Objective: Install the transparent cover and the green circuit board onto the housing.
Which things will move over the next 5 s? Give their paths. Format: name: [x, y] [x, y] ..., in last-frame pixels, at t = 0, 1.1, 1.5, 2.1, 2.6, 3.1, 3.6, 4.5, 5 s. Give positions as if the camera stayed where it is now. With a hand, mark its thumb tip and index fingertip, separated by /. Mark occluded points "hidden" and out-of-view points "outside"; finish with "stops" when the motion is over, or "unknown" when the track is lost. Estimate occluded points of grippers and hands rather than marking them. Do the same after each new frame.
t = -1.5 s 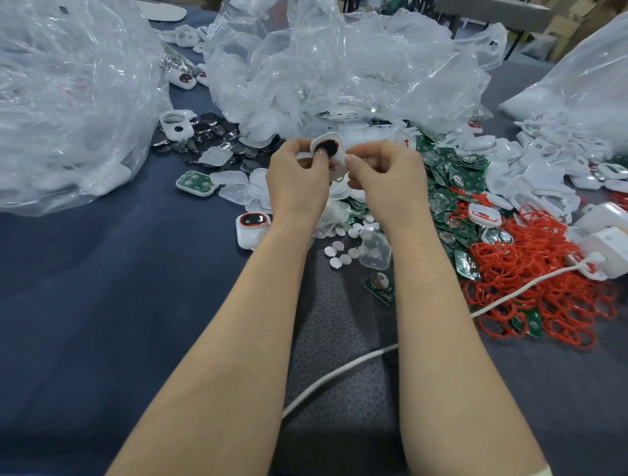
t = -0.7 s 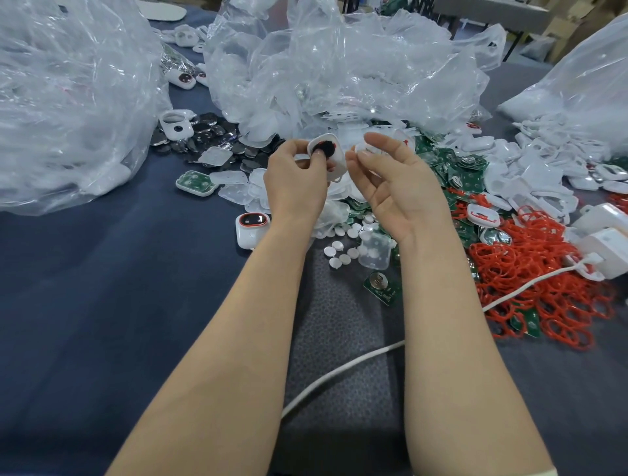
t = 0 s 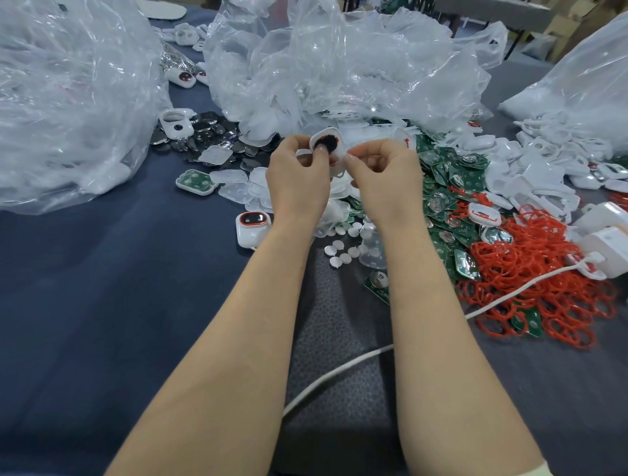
white housing with black oval window: [329, 149] [335, 144] [338, 146] [347, 153] [326, 156] [331, 162] [340, 169] [345, 170] [355, 174]
transparent plastic cover: [372, 250] [372, 250] [372, 250] [372, 250] [372, 250] [373, 249] [380, 155] [389, 161] hidden
left hand: [321, 144]/[323, 146] [325, 147]/[327, 146] [334, 161]/[330, 147] [341, 167]/[345, 146] [324, 159]/[323, 150] [327, 168]/[326, 152] [343, 174]/[335, 156] [336, 155]/[337, 154] [339, 159]/[351, 160]
right hand: [343, 155]/[347, 154] [341, 154]/[351, 146] [341, 156]/[352, 151] [345, 167]/[360, 164] [355, 158]/[362, 160] [365, 233]/[375, 232] [392, 156]/[395, 149] [407, 152]/[397, 138] [368, 152]/[360, 169]

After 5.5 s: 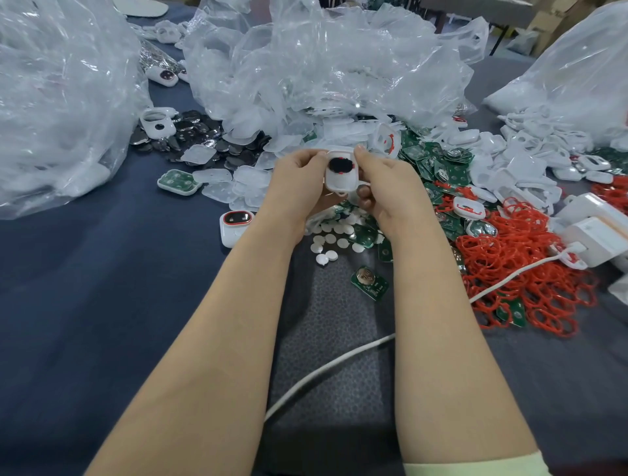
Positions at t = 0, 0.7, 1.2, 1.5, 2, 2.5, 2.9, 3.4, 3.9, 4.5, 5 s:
white housing with black oval window: [341, 171] [342, 175] [341, 178] [338, 173] [325, 164] [331, 169] [335, 173] [337, 172] [334, 170] [321, 167] [323, 171]
transparent plastic cover: hidden hidden hidden hidden [358, 185] [359, 157] [339, 168] [337, 168] [334, 169] [321, 166] [323, 171]
left hand: [326, 157]/[338, 157] [327, 159]/[343, 160] [329, 161]/[343, 163] [322, 158]/[338, 161] [314, 155]/[320, 155] [319, 161]/[329, 160] [316, 158]/[334, 163] [338, 174]/[335, 161] [333, 165]/[332, 155] [323, 157]/[316, 154] [320, 163]/[316, 157]
right hand: [351, 145]/[346, 170] [344, 166]/[342, 160] [342, 167]/[342, 160] [340, 156]/[355, 150] [356, 192]/[368, 176] [365, 141]/[369, 136] [347, 155]/[350, 156] [340, 159]/[353, 150] [340, 154]/[341, 163] [382, 189]/[373, 186] [381, 217]/[381, 210]

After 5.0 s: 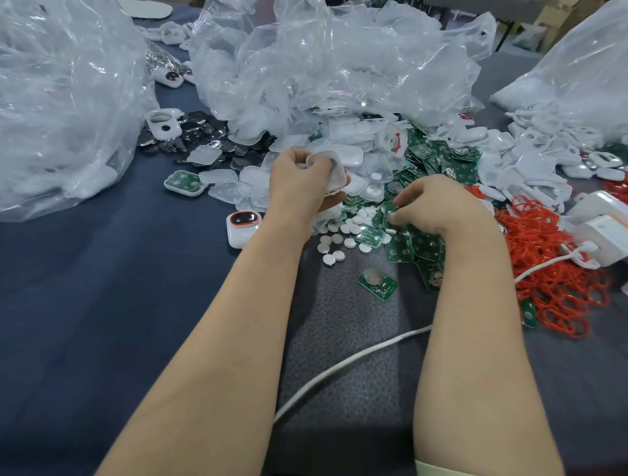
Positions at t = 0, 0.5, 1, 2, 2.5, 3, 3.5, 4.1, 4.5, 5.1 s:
white housing with black oval window: [329, 171] [333, 175] [334, 173] [335, 175] [343, 183] [340, 179] [339, 179] [338, 181] [338, 179] [341, 174]
transparent plastic cover: [329, 171] [333, 175] [334, 173] [335, 175] [343, 181] [382, 141] [378, 148] [342, 170] stops
green circuit board: [395, 218] [364, 144] [348, 155] hidden hidden hidden hidden hidden hidden hidden
left hand: [325, 162]/[322, 156] [313, 149]/[333, 160] [317, 146]/[337, 156] [319, 147]/[339, 160] [329, 149]/[348, 164] [326, 145]/[344, 162] [324, 145]/[342, 162] [325, 145]/[345, 162] [325, 146]/[344, 162] [340, 185]/[347, 159]
right hand: [388, 217]/[388, 209] [373, 141]/[374, 133] [358, 162]/[363, 125] [374, 156]/[369, 146] [349, 162]/[350, 163] [380, 156]/[394, 125] [375, 166]/[381, 131] [346, 163]/[350, 161] [342, 166]/[345, 165] [357, 157]/[365, 154]

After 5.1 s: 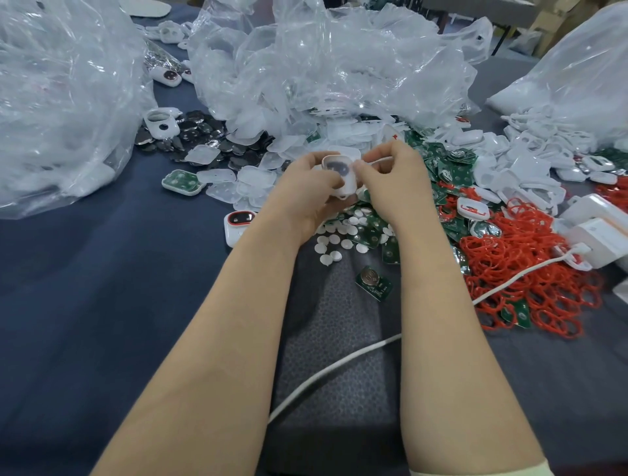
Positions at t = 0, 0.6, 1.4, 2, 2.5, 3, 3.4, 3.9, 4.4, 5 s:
white housing with black oval window: [339, 176] [334, 174] [337, 176] [341, 182] [342, 182] [341, 182] [341, 171] [346, 161] stops
green circuit board: hidden [378, 200] [384, 148] [348, 167] [343, 178] [341, 178] [340, 167] [346, 159] stops
left hand: [338, 186]/[345, 160] [333, 172]/[334, 158] [337, 172]/[342, 158] [326, 156]/[349, 166] [324, 149]/[349, 167] [323, 147]/[349, 164] [344, 168]/[349, 156] [346, 159]/[345, 144] [347, 164]/[343, 146] [345, 165]/[344, 144]
right hand: [355, 159]/[363, 156] [368, 200]/[381, 197] [376, 146]/[382, 138] [362, 155]/[357, 149] [350, 160]/[344, 158] [349, 158]/[339, 155] [347, 156]/[348, 160] [354, 148]/[354, 154] stops

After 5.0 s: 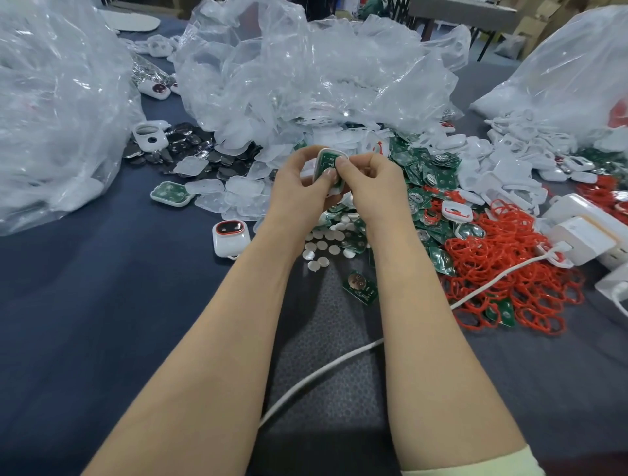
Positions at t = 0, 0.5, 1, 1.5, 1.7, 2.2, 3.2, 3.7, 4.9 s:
white housing with black oval window: [331, 170] [297, 158] [354, 144] [427, 140] [416, 146] [332, 150] [301, 163] [299, 164] [313, 179]
green circuit board: [331, 168] [297, 156] [355, 142] [428, 139] [417, 144] [333, 148] [301, 162] [299, 162] hidden
white back cover: hidden hidden hidden hidden hidden [374, 138] [337, 154] [348, 148] [316, 176]
left hand: [331, 172]/[329, 152] [300, 157]/[293, 143] [353, 142]/[350, 134] [436, 143]/[428, 128] [425, 150]/[418, 133] [336, 152]/[328, 134] [293, 154]/[294, 148] [277, 147]/[292, 150] [290, 147]/[320, 165]
right hand: [337, 157]/[339, 164] [400, 163]/[394, 152] [437, 175]/[431, 168] [475, 177]/[475, 173] [484, 164]/[479, 163] [374, 156]/[378, 137] [343, 163]/[343, 144] [348, 159]/[354, 142] [321, 160]/[316, 152]

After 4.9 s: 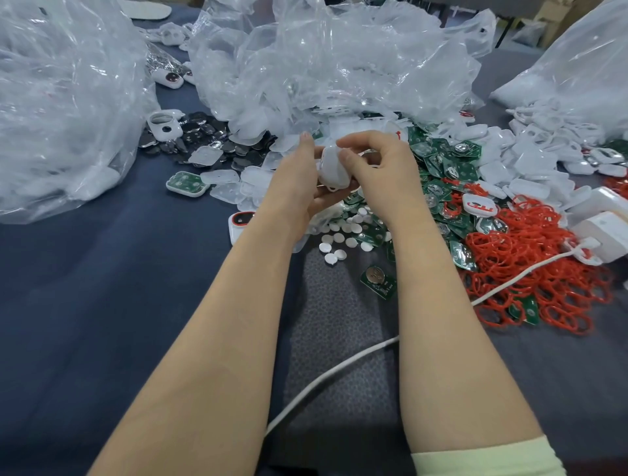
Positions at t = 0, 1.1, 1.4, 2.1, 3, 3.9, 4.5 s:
white housing with black oval window: [331, 170] [341, 155] [342, 151] [355, 147] [337, 146] [331, 139] hidden
white back cover: [334, 167] [341, 151] [341, 147] [356, 143] hidden hidden hidden
large clear plastic bag: [68, 112] [68, 112] [68, 112] [68, 112] [68, 112] [68, 112] outside
left hand: [307, 136]/[339, 155] [356, 171]/[348, 138] [354, 168]/[345, 131] [326, 138]/[330, 126] [316, 146]/[333, 143] [311, 132]/[323, 129] outside
right hand: [340, 150]/[335, 141] [354, 138]/[357, 141] [354, 136]/[337, 142] [353, 138]/[350, 131] [342, 143]/[334, 145] [333, 129]/[329, 132] [32, 111]/[45, 105]

